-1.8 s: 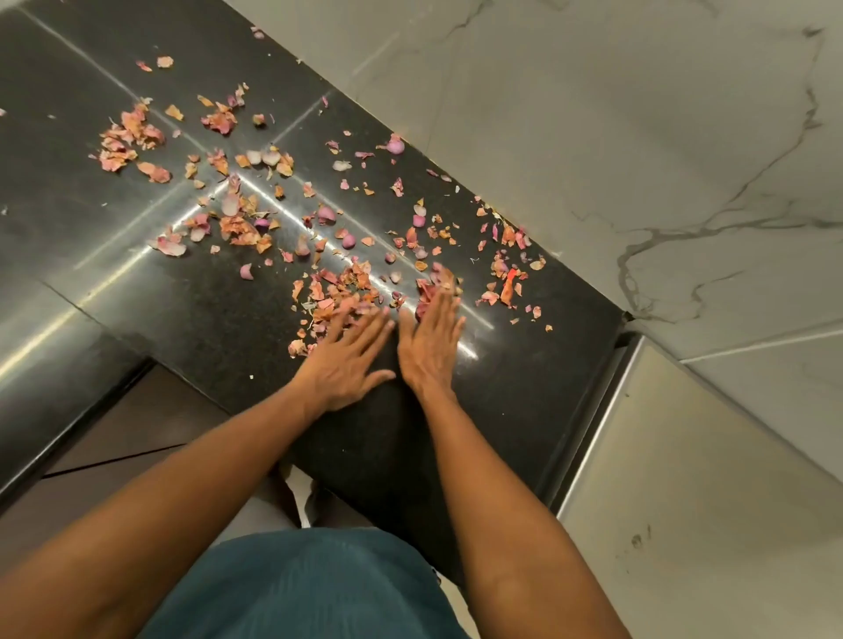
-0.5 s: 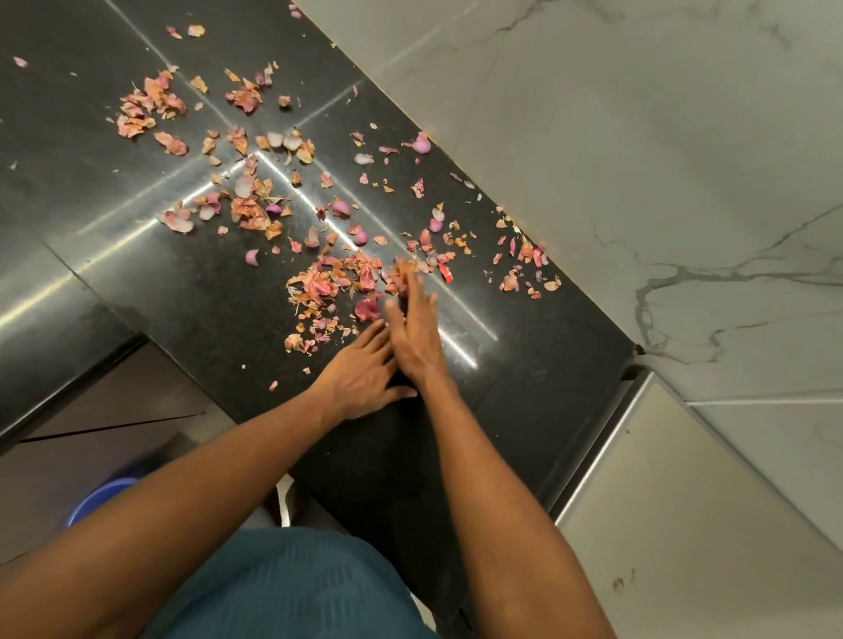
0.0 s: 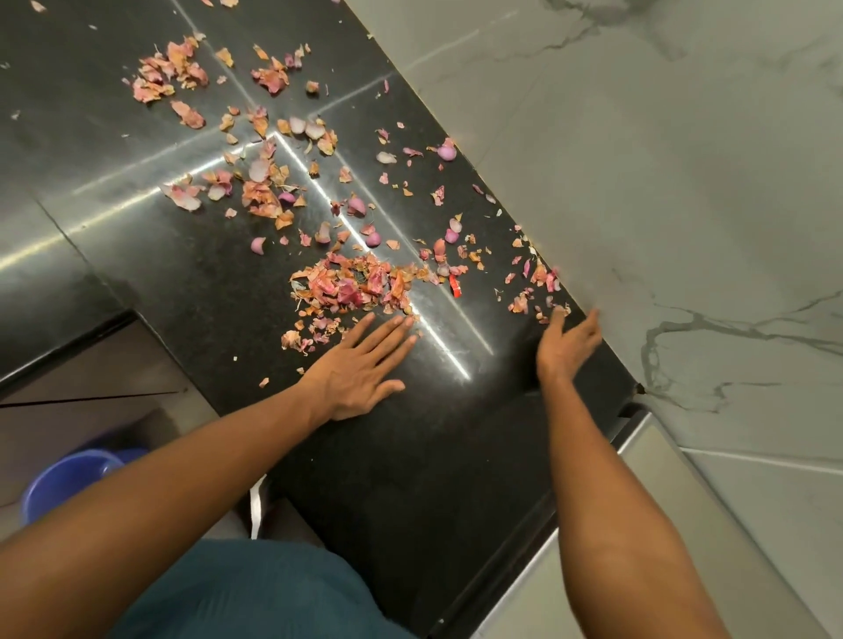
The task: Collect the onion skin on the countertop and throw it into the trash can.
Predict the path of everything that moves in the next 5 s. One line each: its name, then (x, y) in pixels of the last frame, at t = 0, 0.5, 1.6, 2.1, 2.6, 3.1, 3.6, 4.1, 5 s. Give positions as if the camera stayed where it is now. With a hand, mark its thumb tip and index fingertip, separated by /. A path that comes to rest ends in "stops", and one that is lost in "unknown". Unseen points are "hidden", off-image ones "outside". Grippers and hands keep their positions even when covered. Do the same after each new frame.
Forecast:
left hand: (406, 380)/(411, 328) (405, 411)/(409, 332) (400, 424)/(410, 329) (399, 424)/(410, 327) (399, 422)/(411, 327) (397, 420)/(410, 329) (398, 418)/(409, 329) (362, 423)/(376, 377) (209, 229)/(197, 184)
right hand: (555, 310)/(592, 312) (428, 287)/(446, 257) (442, 258)/(450, 228) (442, 231)/(461, 217) (473, 225)/(498, 206) (446, 215)/(452, 197) (397, 248)/(407, 226) (432, 308)/(456, 288) (187, 368)/(187, 322)

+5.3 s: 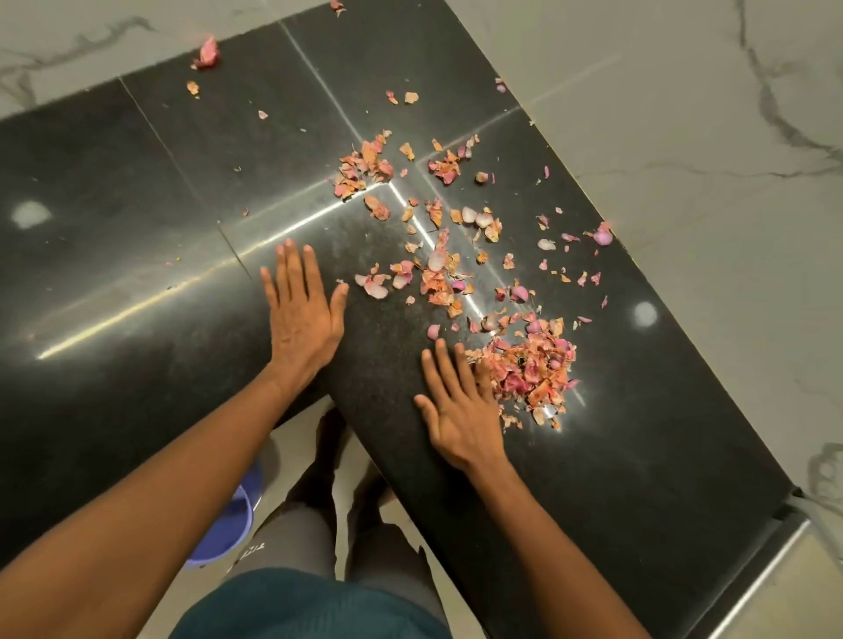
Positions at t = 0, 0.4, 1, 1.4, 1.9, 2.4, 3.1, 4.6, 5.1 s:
pile of pink onion skins: (520, 353) (531, 338) (511, 319) (511, 319) (493, 299) (501, 302) (513, 310) (508, 300) (508, 304)
left hand: (341, 289)/(304, 250) (436, 308)/(415, 264) (256, 201)/(238, 167) (299, 199)/(256, 174) (361, 211)/(366, 173) (282, 142)/(267, 106) (304, 143)/(279, 110) (416, 185)/(429, 167) (305, 118)/(322, 126)
right hand: (422, 396)/(434, 351) (463, 335)/(480, 299) (298, 295)/(308, 253) (428, 283)/(463, 258) (382, 275)/(396, 246) (350, 246)/(383, 214) (296, 252)/(317, 215) (300, 254)/(321, 215) (295, 232)/(300, 191)

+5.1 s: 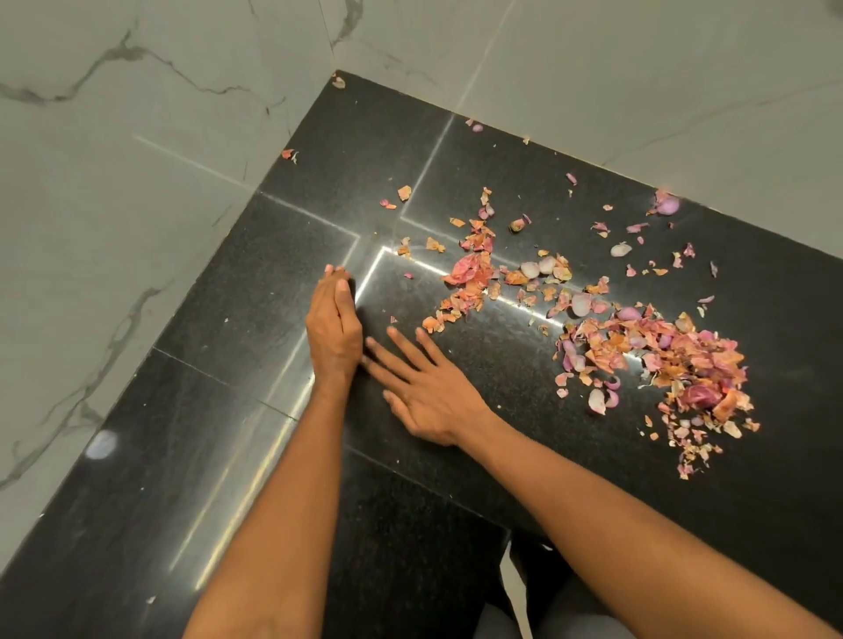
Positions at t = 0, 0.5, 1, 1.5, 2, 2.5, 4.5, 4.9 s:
pile of pink onion skins: (652, 353) (649, 346) (644, 342) (649, 345) (567, 268) stops
left hand: (337, 287)/(352, 280) (344, 289)/(350, 280) (343, 287)/(346, 271) (350, 285)/(355, 282) (359, 286)/(357, 282) (322, 167)/(288, 142) unknown
right hand: (388, 394)/(368, 352) (484, 292)/(513, 261) (362, 309)/(356, 268) (497, 261)/(524, 224) (402, 289)/(415, 248) (401, 291)/(412, 249) unknown

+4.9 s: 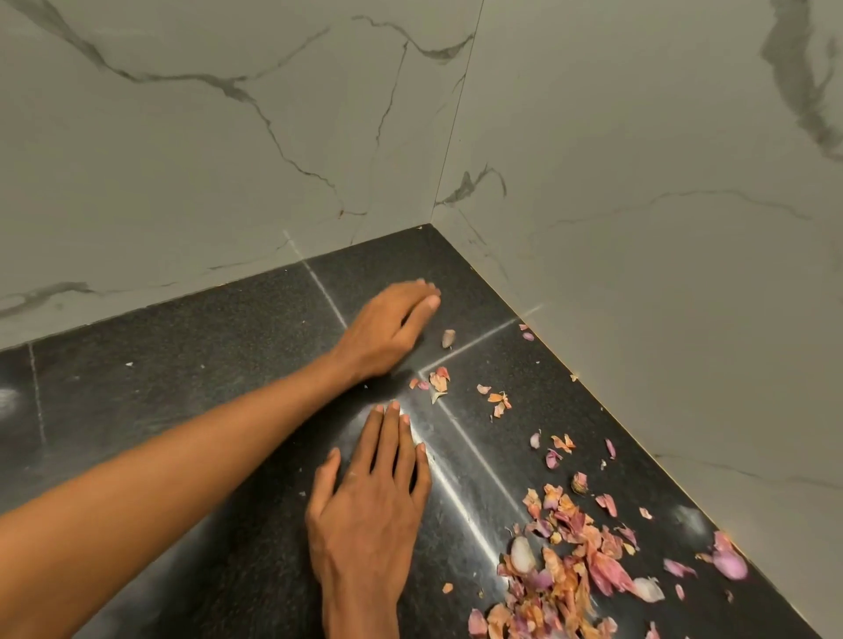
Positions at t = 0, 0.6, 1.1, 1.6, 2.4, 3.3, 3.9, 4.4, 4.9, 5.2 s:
pile of pink onion skins: (560, 567) (565, 566) (570, 565) (552, 596) outside outside outside outside outside outside

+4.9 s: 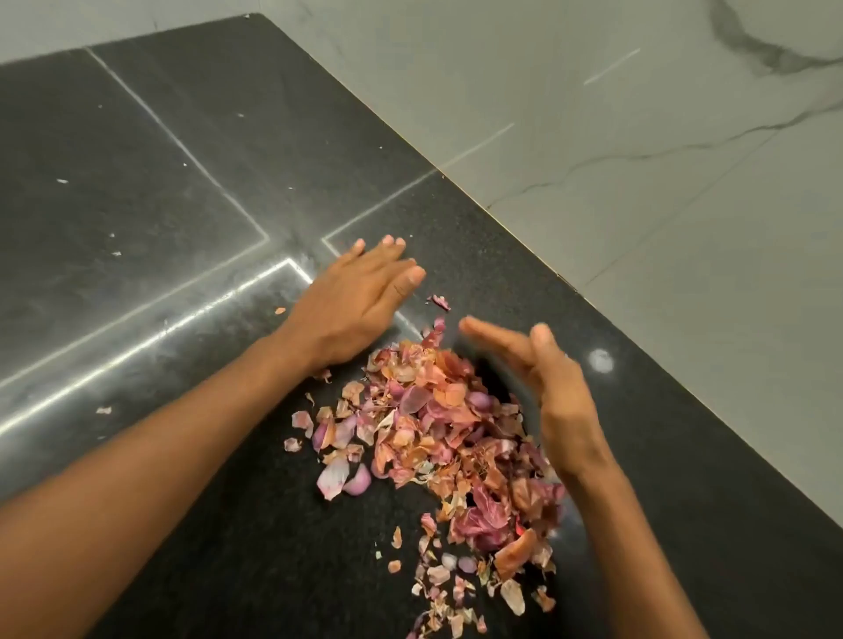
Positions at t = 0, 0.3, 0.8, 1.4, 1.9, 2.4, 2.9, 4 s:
pile of pink onion skins: (448, 448) (452, 466) (443, 470) (462, 509) (444, 495) (463, 591) (468, 557) (449, 502)
left hand: (413, 271)/(412, 256) (442, 324)/(425, 265) (327, 285)/(312, 246) (497, 417)/(509, 372) (355, 360)/(331, 294) (401, 510)/(439, 448) (431, 536)/(422, 447) (435, 484)/(452, 452)
right hand: (536, 329)/(469, 323) (435, 314)/(430, 278) (581, 367)/(537, 334) (529, 441)/(475, 416) (480, 397)/(470, 347) (519, 555)/(498, 471) outside/(518, 533) (443, 549)/(458, 490)

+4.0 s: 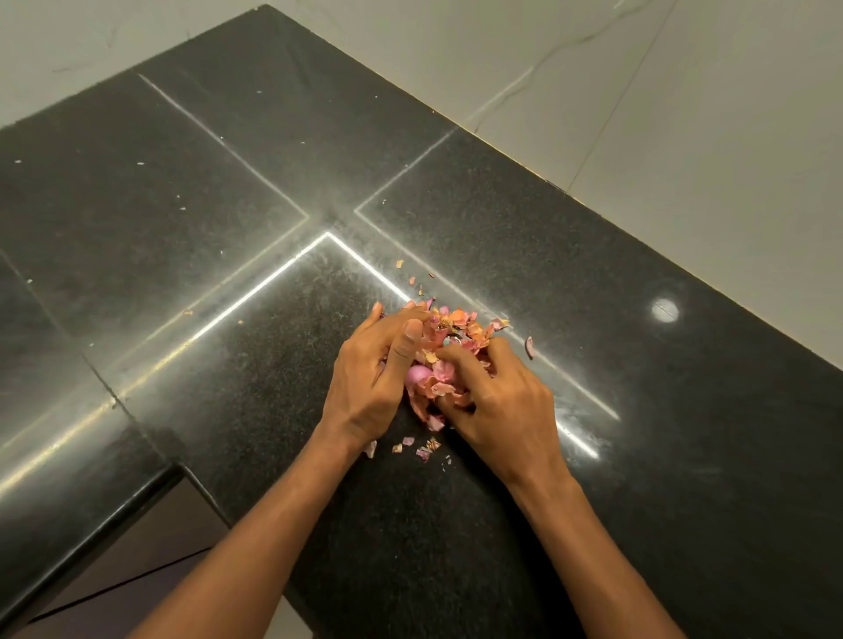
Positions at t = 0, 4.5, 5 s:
pile of pink onion skins: (445, 362) outside outside
left hand: (410, 317)/(436, 313) outside outside

